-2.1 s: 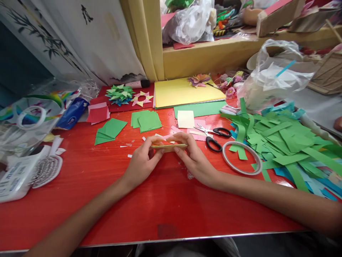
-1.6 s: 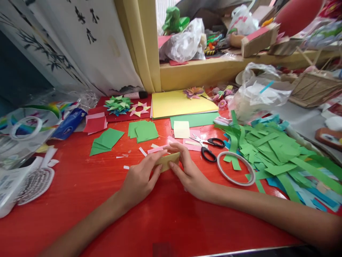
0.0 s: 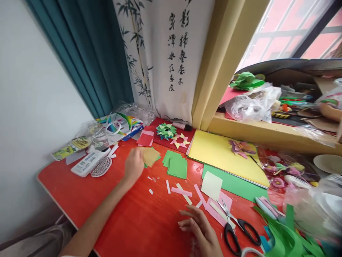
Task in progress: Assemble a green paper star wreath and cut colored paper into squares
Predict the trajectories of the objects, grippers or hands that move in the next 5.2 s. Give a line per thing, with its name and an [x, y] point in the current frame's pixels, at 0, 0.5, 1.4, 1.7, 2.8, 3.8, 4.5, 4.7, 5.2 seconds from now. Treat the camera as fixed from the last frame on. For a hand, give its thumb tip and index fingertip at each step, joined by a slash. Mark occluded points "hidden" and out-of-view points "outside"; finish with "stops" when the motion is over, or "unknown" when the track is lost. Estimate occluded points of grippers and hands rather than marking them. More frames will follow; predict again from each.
stack of yellow and blue paper squares: [150, 156] [127, 156] stops
black-handled scissors: [234, 224] [234, 224] [234, 224] [234, 224] [234, 224] [232, 220] [241, 222] [238, 221] [238, 183]
pink paper scraps and strips: [184, 193] [184, 193] [192, 195] [200, 201] [218, 207] [221, 205] stops
left hand: [141, 157]/[145, 154] [124, 152]/[122, 149] [179, 216]/[180, 192] [181, 219]/[184, 195] [216, 217]/[218, 193] [216, 215]/[215, 193] [215, 214]/[216, 195] [215, 214]/[216, 195] [214, 214]/[214, 193]
right hand: [192, 218]/[187, 209] [187, 222]/[181, 225] outside outside outside [232, 232]/[236, 212] [238, 228]/[243, 214] [235, 227]/[239, 213] [237, 192]/[234, 180]

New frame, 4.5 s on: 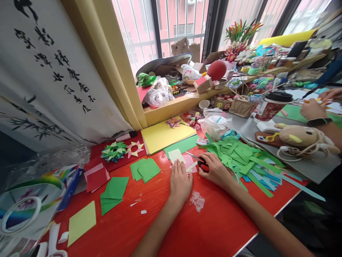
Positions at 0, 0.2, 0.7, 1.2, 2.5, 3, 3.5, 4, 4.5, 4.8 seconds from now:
black-handled scissors: [200, 161] [199, 163] [186, 143] [178, 142] stops
cream paper piece: [176, 156] [176, 156] [176, 156] [176, 156] [186, 162] [188, 165] [228, 149] [222, 151] stops
pink paper scraps and strips: [189, 164] [189, 164] [189, 164] [189, 164] [187, 172] [186, 176] [221, 154] [216, 153] stops
left hand: [190, 172]/[183, 162] [190, 172]/[183, 162] [190, 173]/[181, 162] [189, 173]/[180, 161] [176, 170]/[180, 164] [177, 169]/[181, 166] [170, 167]/[174, 164] [169, 167]/[172, 164] [174, 169]/[179, 168] [183, 173]/[189, 174]
right hand: [202, 166]/[198, 156] [201, 167]/[197, 158] [189, 149]/[183, 144] [178, 147]/[176, 146] [188, 158]/[187, 156] [190, 165]/[186, 157] [230, 144]/[231, 138] [180, 178]/[177, 180] [224, 151]/[223, 146] [205, 147]/[202, 144]

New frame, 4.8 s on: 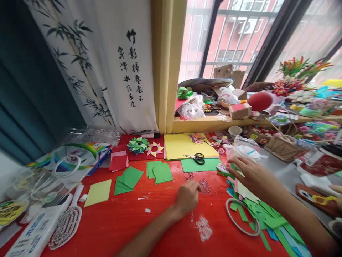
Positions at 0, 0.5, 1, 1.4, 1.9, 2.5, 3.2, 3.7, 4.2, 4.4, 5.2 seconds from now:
left hand: [195, 190]/[201, 193] [204, 212]/[202, 210] [175, 142]/[180, 144] [166, 158]/[166, 150] [168, 150]/[169, 151] [165, 149]/[165, 150] [169, 143]/[170, 144] [166, 146]/[167, 148] [168, 148]/[167, 148] [167, 146]/[167, 147] [166, 148]/[166, 150]
right hand: [228, 173]/[224, 169] [170, 158]/[166, 146] [170, 154]/[170, 151] [176, 148]/[176, 151] [176, 151]/[173, 147] [178, 152]/[174, 151] [177, 154]/[174, 151] [175, 152]/[175, 152] stops

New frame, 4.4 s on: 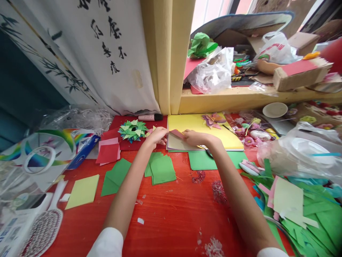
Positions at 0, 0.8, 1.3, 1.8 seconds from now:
left hand: [171, 133]/[171, 134] [169, 135]/[169, 138] [167, 135]/[167, 141] [168, 137]/[167, 142]

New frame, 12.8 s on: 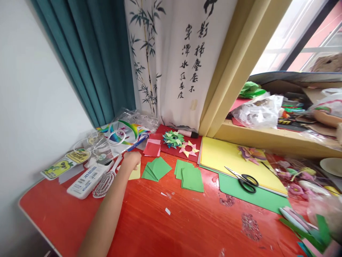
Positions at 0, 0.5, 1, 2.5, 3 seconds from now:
stack of yellow and blue paper squares: [134, 171] [143, 164] [164, 149] [199, 152] [184, 206]

